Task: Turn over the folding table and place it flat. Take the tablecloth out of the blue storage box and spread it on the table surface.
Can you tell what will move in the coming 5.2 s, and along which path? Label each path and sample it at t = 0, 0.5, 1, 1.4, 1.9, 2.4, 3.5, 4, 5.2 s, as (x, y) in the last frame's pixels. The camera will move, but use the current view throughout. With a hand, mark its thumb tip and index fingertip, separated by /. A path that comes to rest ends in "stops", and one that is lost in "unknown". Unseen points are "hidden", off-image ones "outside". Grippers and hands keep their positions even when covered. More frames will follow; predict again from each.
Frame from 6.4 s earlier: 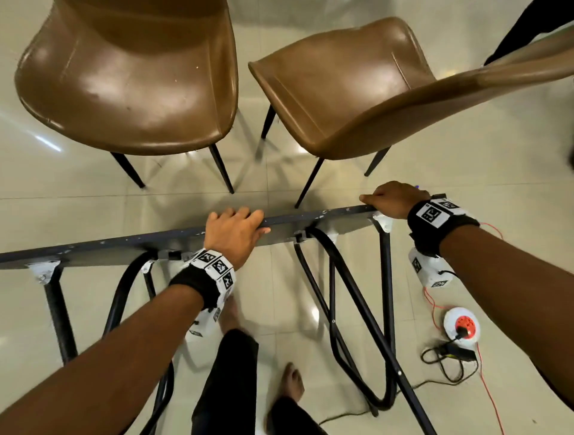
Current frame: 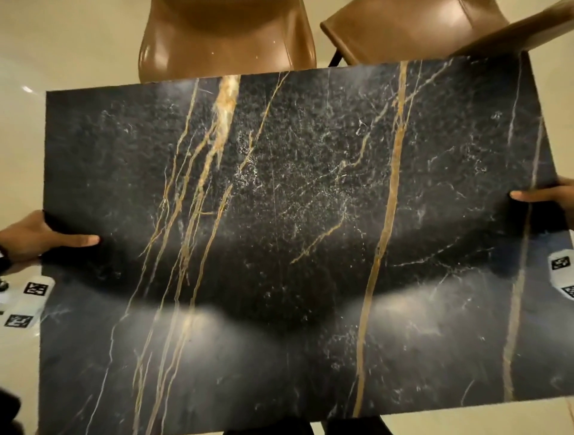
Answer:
black marble-patterned folding table: hidden (285, 238) (306, 225) stops

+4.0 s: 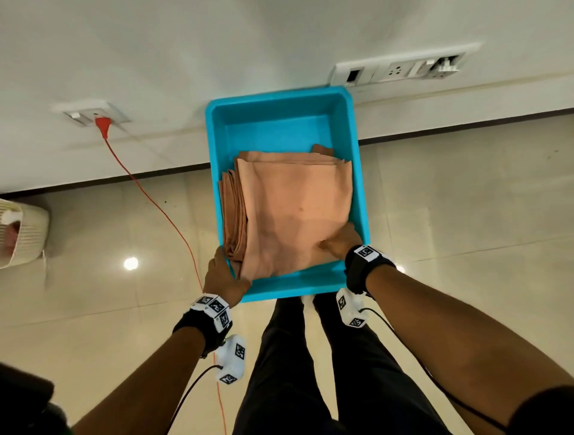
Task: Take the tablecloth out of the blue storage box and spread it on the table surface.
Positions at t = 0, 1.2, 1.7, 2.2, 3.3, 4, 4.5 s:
peach-orange tablecloth: (287, 215) (321, 176) (513, 162) outside outside outside outside
left hand: (250, 282)/(219, 250) (285, 182)/(279, 168) outside/(564, 133) outside outside outside outside
right hand: (312, 244)/(340, 230) (352, 114)/outside outside outside outside outside outside

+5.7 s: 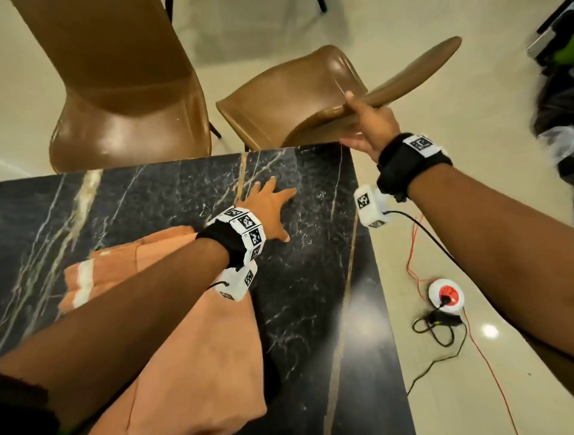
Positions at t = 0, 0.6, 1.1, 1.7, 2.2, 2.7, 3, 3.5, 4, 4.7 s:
peach-orange tablecloth: (184, 336) (184, 336) (184, 336) (185, 322) (197, 335) (259, 287) (255, 289) (249, 298) (246, 305) (246, 315)
brown chair with black legs: (309, 103) (321, 86) (292, 107) stops
left hand: (286, 241)/(293, 190) (287, 236)/(298, 182) (204, 264)/(193, 232) (101, 371)/(87, 345) (77, 305)/(77, 295) (178, 365)/(174, 318) (180, 354)/(168, 313) (174, 417)/(195, 368) (189, 383)/(174, 401) (139, 393)/(115, 408)
right hand: (344, 98)/(348, 110) (392, 47)/(395, 52) (292, 216)/(290, 217) outside/(131, 393) (243, 343)/(229, 335) (346, 341)/(366, 341) (287, 337)/(301, 309) (207, 312)/(240, 282) (214, 349)/(255, 303) (259, 413)/(309, 357)

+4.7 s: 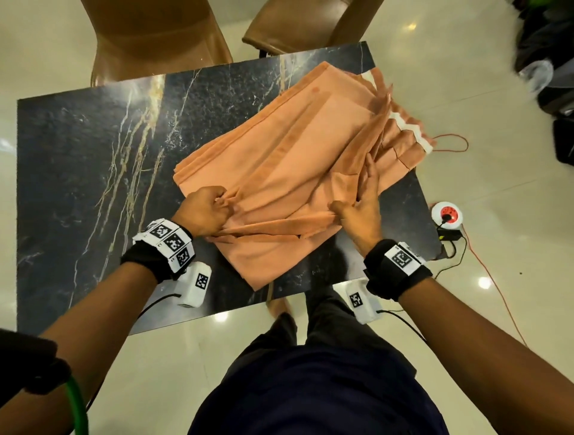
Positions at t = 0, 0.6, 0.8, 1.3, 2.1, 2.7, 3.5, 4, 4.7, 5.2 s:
peach-orange tablecloth: (300, 175) (306, 183) (313, 183) (320, 185) (243, 182) (246, 190) (269, 166) (265, 141) (278, 155) (275, 139)
left hand: (239, 208)/(226, 213) (266, 204)/(259, 167) (309, 167)/(312, 139) (371, 140)/(375, 138) (67, 187)/(56, 191) (171, 160)/(147, 135) (157, 86)/(161, 90) (19, 120)/(19, 127) (196, 108)/(176, 87) (141, 60)/(138, 71)
right hand: (332, 205)/(367, 156) (382, 231)/(401, 207) (397, 179)/(401, 158) (404, 199)/(400, 189) (298, 199)/(291, 172) (247, 132)/(242, 92) (299, 52)/(289, 50) (355, 61)/(350, 63) (234, 79)/(223, 77) (273, 42)/(268, 39)

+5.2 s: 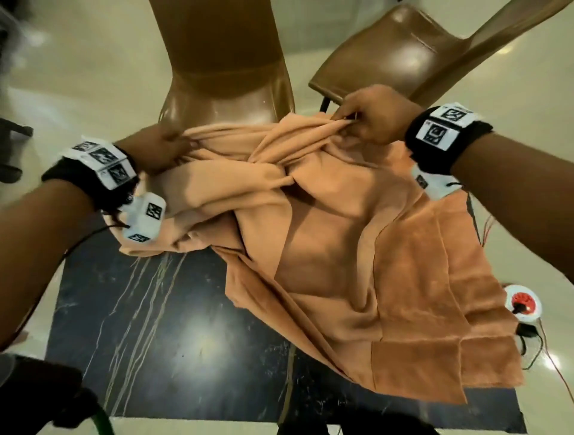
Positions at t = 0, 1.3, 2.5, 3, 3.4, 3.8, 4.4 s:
peach-orange tablecloth: (323, 242) (300, 237) (329, 243) (325, 254) (313, 264) (306, 256) (308, 242)
left hand: (195, 142)/(192, 151) (297, 306)/(283, 321) (405, 311)/(408, 309) unknown
right hand: (339, 136)/(334, 129) (449, 304)/(452, 290) (423, 307)/(430, 293) (450, 354)/(460, 350) (486, 389)/(476, 361) (388, 197)/(382, 182) (415, 164)/(407, 146)

